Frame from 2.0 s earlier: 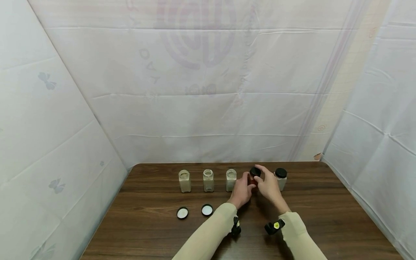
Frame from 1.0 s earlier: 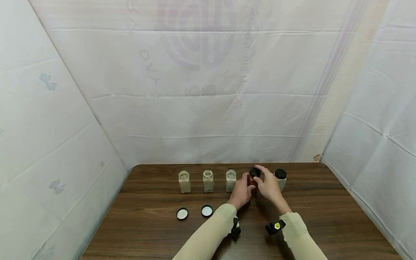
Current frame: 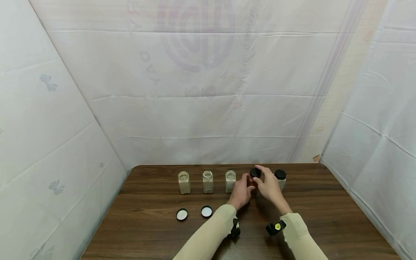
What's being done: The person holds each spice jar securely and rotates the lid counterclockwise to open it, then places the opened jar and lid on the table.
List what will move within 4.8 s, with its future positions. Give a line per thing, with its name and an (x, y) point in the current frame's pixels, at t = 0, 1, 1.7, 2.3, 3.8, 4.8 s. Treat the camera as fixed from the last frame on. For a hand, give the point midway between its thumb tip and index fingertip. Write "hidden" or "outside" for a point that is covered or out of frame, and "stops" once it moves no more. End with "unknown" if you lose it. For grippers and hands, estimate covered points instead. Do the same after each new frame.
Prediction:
black jar lid with white lining: (255, 173) (259, 174) (261, 176) (262, 178) (264, 188) (260, 194)
right hand: (250, 172) (251, 173) (255, 176) (255, 178) (258, 188) (256, 195)

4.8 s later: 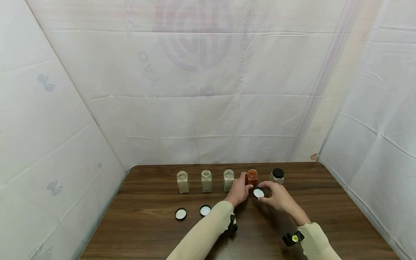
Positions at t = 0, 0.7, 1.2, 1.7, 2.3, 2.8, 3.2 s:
black jar lid with white lining: (259, 193) (254, 202) (252, 206) stops
right hand: (254, 194) (250, 204) (248, 208) (247, 209) (247, 209) (247, 208) (251, 204)

